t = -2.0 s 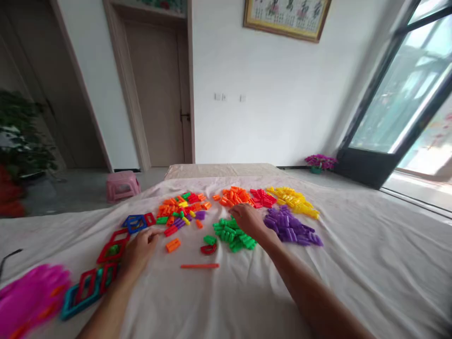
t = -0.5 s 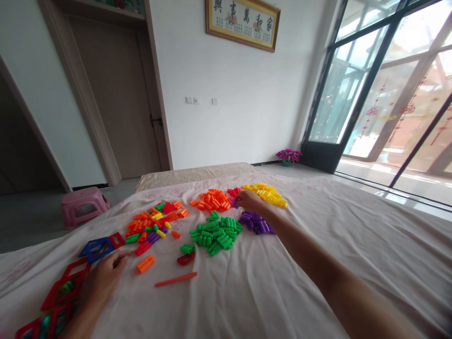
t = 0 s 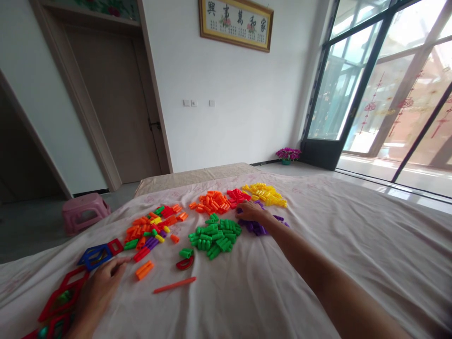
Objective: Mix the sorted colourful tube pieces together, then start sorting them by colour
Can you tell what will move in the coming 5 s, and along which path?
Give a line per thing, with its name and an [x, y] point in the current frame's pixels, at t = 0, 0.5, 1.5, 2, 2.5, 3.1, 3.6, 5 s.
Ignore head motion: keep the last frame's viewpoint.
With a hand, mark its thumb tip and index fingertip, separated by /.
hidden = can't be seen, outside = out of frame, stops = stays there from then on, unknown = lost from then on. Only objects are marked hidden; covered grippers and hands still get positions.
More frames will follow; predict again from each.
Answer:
purple tube block: [152, 243] [152, 243] [152, 243] [152, 243] [152, 243] [149, 248] [147, 253] hidden
right hand: [238, 216]/[238, 212] [242, 214]/[236, 211] [169, 233]/[165, 229] unknown

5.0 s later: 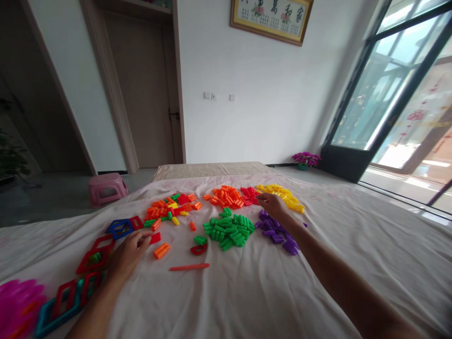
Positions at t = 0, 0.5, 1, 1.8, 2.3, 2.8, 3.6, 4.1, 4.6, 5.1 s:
right hand: [260, 201]/[257, 200] [191, 217]/[184, 210] [178, 215]/[177, 211] [235, 193]/[235, 187] [226, 197]/[228, 192] [246, 187]/[247, 181] [200, 210]/[195, 208] [224, 191]/[219, 188] [196, 207]/[187, 204] unknown

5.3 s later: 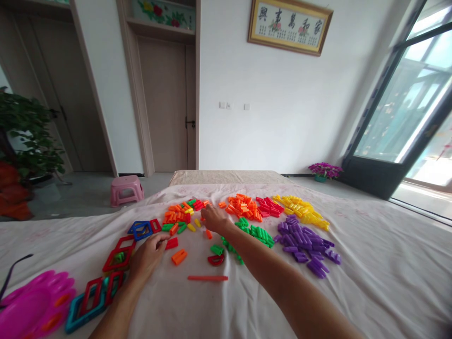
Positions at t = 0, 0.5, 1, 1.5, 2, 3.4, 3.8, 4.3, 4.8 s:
red tube block: [172, 244] [172, 244] [172, 244] [172, 244] [172, 244] [171, 243] [176, 243] [188, 248] [226, 207]
orange tube piece: [202, 218] [234, 199] hidden hidden hidden hidden hidden hidden hidden
left hand: [165, 240]/[170, 238] [165, 239]/[169, 238] [165, 240]/[169, 237] [165, 240]/[169, 237] [165, 240]/[169, 238] [172, 245]/[171, 240] [176, 243]/[176, 242] [189, 244]/[188, 251] [178, 241]/[179, 246]
right hand: [206, 219]/[203, 217] [234, 199]/[233, 199] [205, 240]/[211, 232] [225, 206]/[230, 205] [204, 254]/[199, 250] [253, 208]/[247, 203] [219, 218]/[211, 215] [192, 249]/[189, 250] [228, 210]/[224, 208]

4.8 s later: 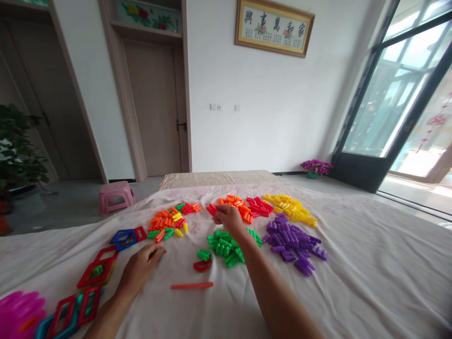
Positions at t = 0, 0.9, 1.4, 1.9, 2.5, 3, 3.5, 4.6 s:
heap of mixed-colour tube pieces: [169, 221] [169, 221] [169, 221] [169, 221] [173, 222] [170, 229] [167, 237] [167, 237]
left hand: [163, 248]/[165, 253] [163, 249]/[165, 252] [155, 244]/[157, 243] [167, 244]/[164, 230] [184, 215]/[179, 208] unknown
right hand: [214, 213]/[211, 211] [264, 202]/[262, 203] [244, 219]/[238, 216] [206, 277]/[196, 281] [207, 271]/[199, 275] [209, 271]/[201, 275] [248, 219]/[244, 216] [231, 219]/[237, 200]

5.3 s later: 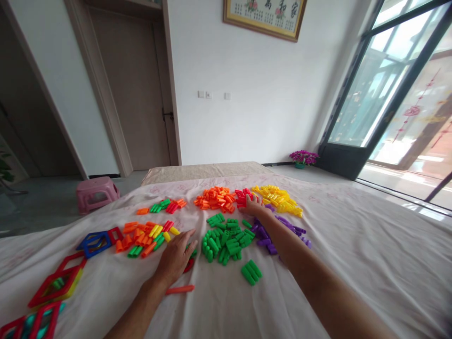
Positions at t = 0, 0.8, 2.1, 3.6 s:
heap of mixed-colour tube pieces: [145, 237] [145, 237] [145, 237] [163, 236]
heap of purple tube pieces: [280, 233] [292, 237] stops
left hand: [195, 240]/[197, 232] [203, 257]/[199, 226] [204, 266]/[207, 240] [173, 205]/[170, 199]
right hand: [239, 208]/[247, 194] [256, 225]/[255, 227] [248, 240]/[244, 223] [247, 243]/[236, 242]

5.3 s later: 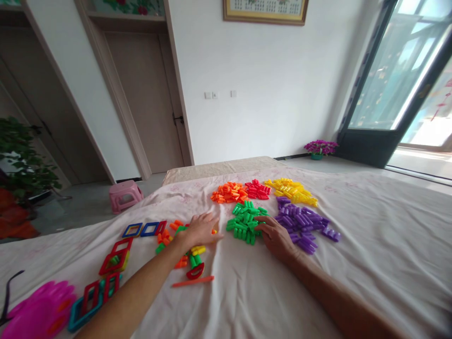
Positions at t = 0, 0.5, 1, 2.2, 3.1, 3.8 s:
left hand: [221, 240]/[220, 225] [181, 228]/[183, 219] [163, 243]/[164, 235] [160, 244]/[164, 236] stops
right hand: [264, 231]/[254, 232] [264, 231]/[254, 231] [266, 229]/[256, 228] [202, 248]/[192, 242] [231, 186]/[231, 180] [207, 234]/[204, 227]

